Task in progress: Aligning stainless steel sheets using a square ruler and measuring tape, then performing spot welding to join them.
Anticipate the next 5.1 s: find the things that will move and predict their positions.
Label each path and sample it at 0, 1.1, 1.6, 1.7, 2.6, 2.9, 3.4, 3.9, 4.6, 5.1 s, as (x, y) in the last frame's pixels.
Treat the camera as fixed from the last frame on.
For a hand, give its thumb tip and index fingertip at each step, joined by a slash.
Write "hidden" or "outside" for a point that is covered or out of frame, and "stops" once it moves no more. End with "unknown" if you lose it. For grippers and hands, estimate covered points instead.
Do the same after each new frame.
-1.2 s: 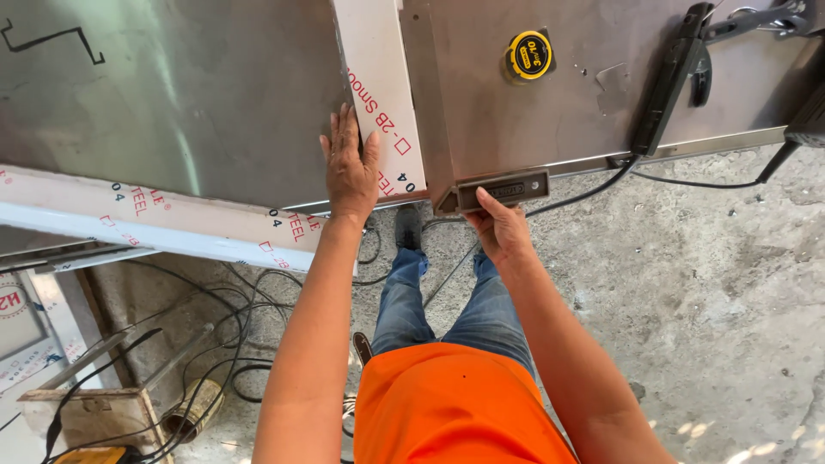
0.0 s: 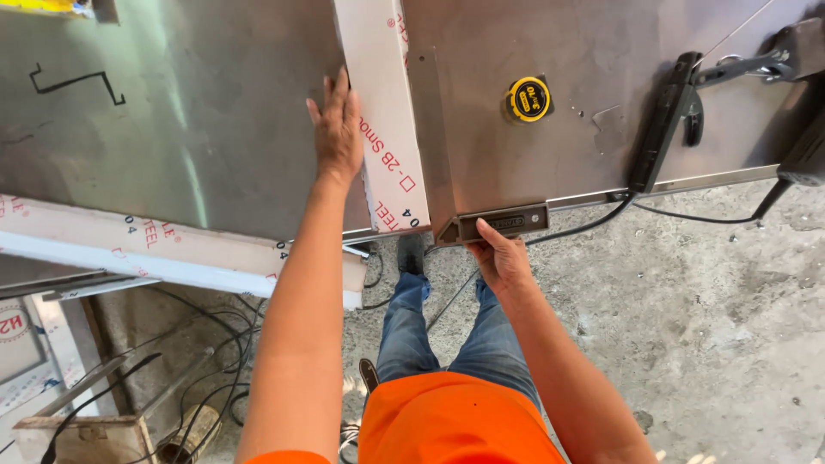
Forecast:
metal try square with dark handle: (440, 178) (441, 176) (439, 173) (440, 173) (444, 163) (444, 170) (451, 175) (445, 161) (441, 147) (456, 72)
left hand: (356, 92)/(344, 66) (340, 15)/outside (341, 6)/outside (341, 6)/outside outside outside outside outside outside outside
right hand: (482, 223)/(486, 213) (485, 219)/(487, 208) (485, 216)/(485, 209) (486, 217)/(488, 208) (490, 211)/(492, 201) (490, 218)/(492, 207) (496, 217)/(497, 207) (496, 204)/(495, 197) (490, 193)/(491, 185) (548, 117)/(549, 104)

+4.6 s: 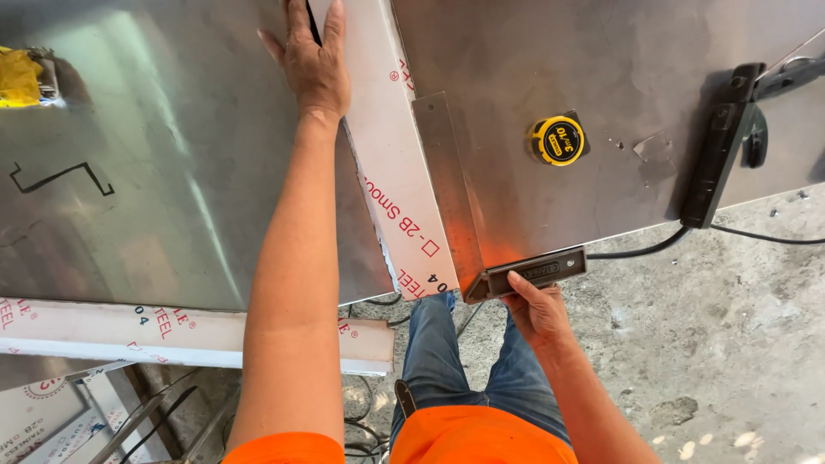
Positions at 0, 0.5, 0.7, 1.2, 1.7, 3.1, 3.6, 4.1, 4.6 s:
metal try square with dark handle: (456, 226) (470, 181) (406, 233) (430, 145) outside outside outside outside outside
left hand: (335, 9)/outside (442, 108)/(434, 81) (448, 205)/(461, 175) (411, 82)/(401, 40) (278, 126)/(232, 113) (290, 123)/(243, 111) (288, 122)/(242, 110) (290, 96)/(264, 69) (305, 31)/(294, 1)
right hand: (514, 275)/(515, 264) (578, 230)/(578, 215) (558, 192)/(553, 172) (438, 167)/(428, 166) outside/(393, 14) outside/(386, 2) outside/(383, 3) outside/(385, 2) outside

